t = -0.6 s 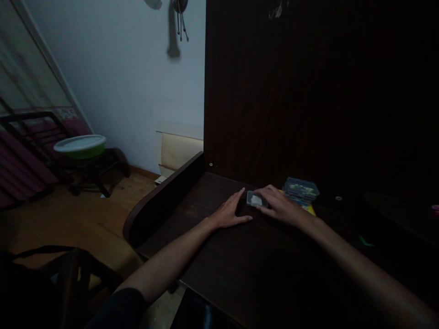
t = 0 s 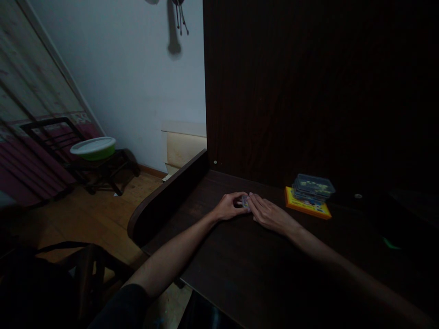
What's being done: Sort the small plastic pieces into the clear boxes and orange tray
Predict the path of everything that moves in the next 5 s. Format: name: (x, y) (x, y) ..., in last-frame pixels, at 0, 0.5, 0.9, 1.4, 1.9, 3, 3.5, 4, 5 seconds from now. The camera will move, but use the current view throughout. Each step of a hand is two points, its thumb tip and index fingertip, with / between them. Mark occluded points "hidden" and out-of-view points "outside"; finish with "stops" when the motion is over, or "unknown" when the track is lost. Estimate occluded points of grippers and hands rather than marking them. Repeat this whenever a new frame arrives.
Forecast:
small clear plastic box with white label: (244, 202) (242, 200) (242, 193) (229, 181) (219, 178) (223, 179) (225, 181) (225, 180) (217, 176)
bunch of small bright yellow pieces: hidden hidden (245, 199) (232, 189) (221, 185) hidden hidden (224, 190) (224, 191)
left hand: (252, 211)/(251, 198) (250, 209)/(249, 197) (245, 202)/(243, 186) (231, 191)/(226, 174) (217, 187)/(218, 171) (216, 190)/(224, 178) (215, 189)/(226, 179) (213, 189)/(226, 180) (214, 186)/(217, 173)
right hand: (255, 211)/(245, 200) (251, 207)/(243, 198) (250, 192)/(244, 186) (247, 175)/(244, 179) (227, 188)/(221, 181) (227, 191)/(221, 187) (227, 192)/(221, 183) stops

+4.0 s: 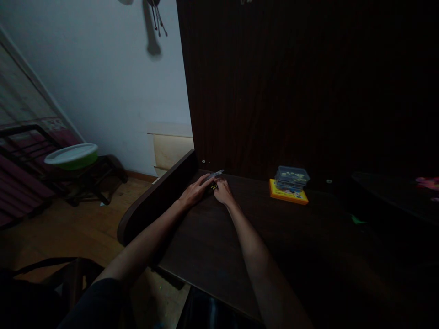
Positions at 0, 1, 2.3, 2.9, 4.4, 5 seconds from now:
small clear plastic box with white label: (213, 178) (206, 175) (191, 182) stops
left hand: (203, 188)/(214, 178) (203, 185)/(205, 172) (196, 188)/(193, 188) (192, 188)/(190, 184) (217, 191)/(219, 188) (220, 193)/(221, 190)
right hand: (217, 189)/(210, 179) (214, 189)/(209, 181) (211, 191)/(206, 186) (214, 193)/(207, 188) (291, 180)/(283, 173) (290, 182)/(283, 173)

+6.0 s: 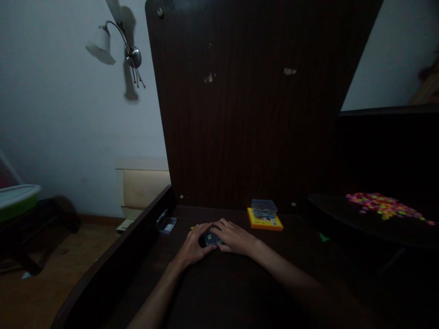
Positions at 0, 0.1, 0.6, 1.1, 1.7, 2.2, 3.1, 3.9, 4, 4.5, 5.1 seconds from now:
clear hinged plastic box: (211, 239) (211, 239) (215, 236) (213, 235) (211, 231) (216, 232) (216, 239) (217, 239) (218, 239) (214, 226) (196, 213)
bunch of small pale yellow pieces: hidden hidden hidden hidden hidden hidden hidden hidden hidden (217, 231) (197, 221)
left hand: (215, 246)/(213, 224) (214, 246)/(213, 225) (213, 247)/(211, 223) (213, 245)/(211, 220) (210, 242)/(208, 218) (214, 244)/(213, 220) (218, 251)/(216, 225) (219, 252)/(217, 224) (218, 252)/(217, 224) (214, 236)/(205, 211) (195, 226)/(187, 205)
right hand: (218, 246)/(209, 231) (219, 246)/(211, 232) (218, 246)/(212, 236) (217, 244)/(212, 234) (215, 240)/(209, 231) (219, 240)/(211, 232) (224, 251)/(219, 238) (223, 253)/(219, 241) (222, 253)/(219, 240) (218, 217)/(214, 217) (196, 196)/(197, 198)

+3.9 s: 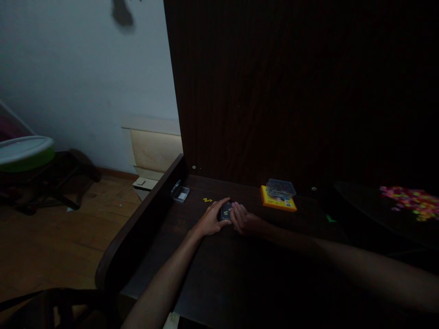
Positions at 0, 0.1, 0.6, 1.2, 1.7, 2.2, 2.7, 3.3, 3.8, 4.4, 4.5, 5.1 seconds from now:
clear hinged plastic box: (228, 211) (229, 211) (229, 202) (210, 187) (203, 181) (205, 184) stops
bunch of small pale yellow pieces: hidden hidden (231, 207) (210, 194) (205, 194) (200, 193) (203, 193) (205, 195) hidden hidden hidden hidden
left hand: (230, 223)/(230, 199) (229, 223)/(230, 199) (228, 212)/(220, 186) (209, 201)/(201, 178) (201, 196)/(199, 176) (200, 198)/(202, 178) (201, 198)/(204, 180) (200, 201)/(203, 183) (201, 199)/(207, 180) stops
right hand: (232, 223)/(229, 212) (232, 223)/(229, 211) (233, 195)/(228, 193) (211, 170)/(211, 171) (203, 186)/(204, 183) (205, 188)/(203, 184) (206, 188)/(204, 186) (205, 188)/(202, 186) (201, 192)/(203, 186) stops

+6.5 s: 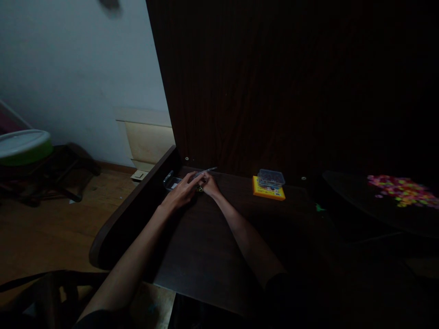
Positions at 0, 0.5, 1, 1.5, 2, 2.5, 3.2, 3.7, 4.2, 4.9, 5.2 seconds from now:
clear hinged plastic box: (201, 176) (200, 176) (201, 177) (196, 177) (187, 170) (191, 171) (191, 171) (191, 171) (193, 170) (190, 172) (188, 171)
left hand: (194, 189)/(204, 173) (193, 190)/(203, 174) (192, 189)/(203, 175) (189, 190)/(196, 174) (190, 181)/(188, 175) (197, 183)/(192, 175) (199, 179)/(193, 178) (197, 182)/(190, 179) (193, 181)/(191, 182) (188, 180)/(188, 183) (187, 185)/(188, 187)

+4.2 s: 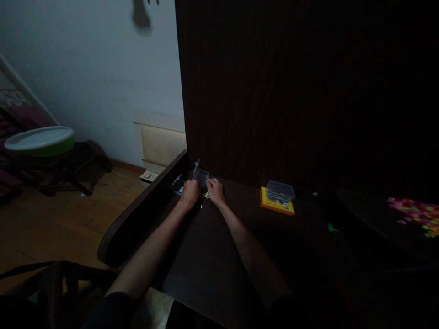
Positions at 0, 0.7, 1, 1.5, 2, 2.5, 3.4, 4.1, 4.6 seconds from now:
clear hinged plastic box: (201, 175) (198, 176) (196, 176) (192, 175) stops
clear hinged plastic box: (281, 190) (281, 190) (281, 190) (281, 190) (281, 190) (281, 190) (280, 190) (278, 190) (267, 191)
left hand: (200, 186)/(198, 187) (195, 185)/(195, 187) (195, 190)/(195, 191) (189, 199)/(189, 192) (188, 203)/(187, 195) (197, 210)/(198, 198) (214, 194)/(215, 187) (214, 196)/(214, 192) (214, 196)/(215, 194)
right hand: (207, 181)/(203, 179) (206, 184)/(201, 182) (203, 184)/(199, 182) (196, 189)/(195, 181) (191, 191)/(193, 181) (205, 187)/(200, 186) (285, 193)/(279, 185) (280, 198)/(277, 184) (268, 199)/(266, 186)

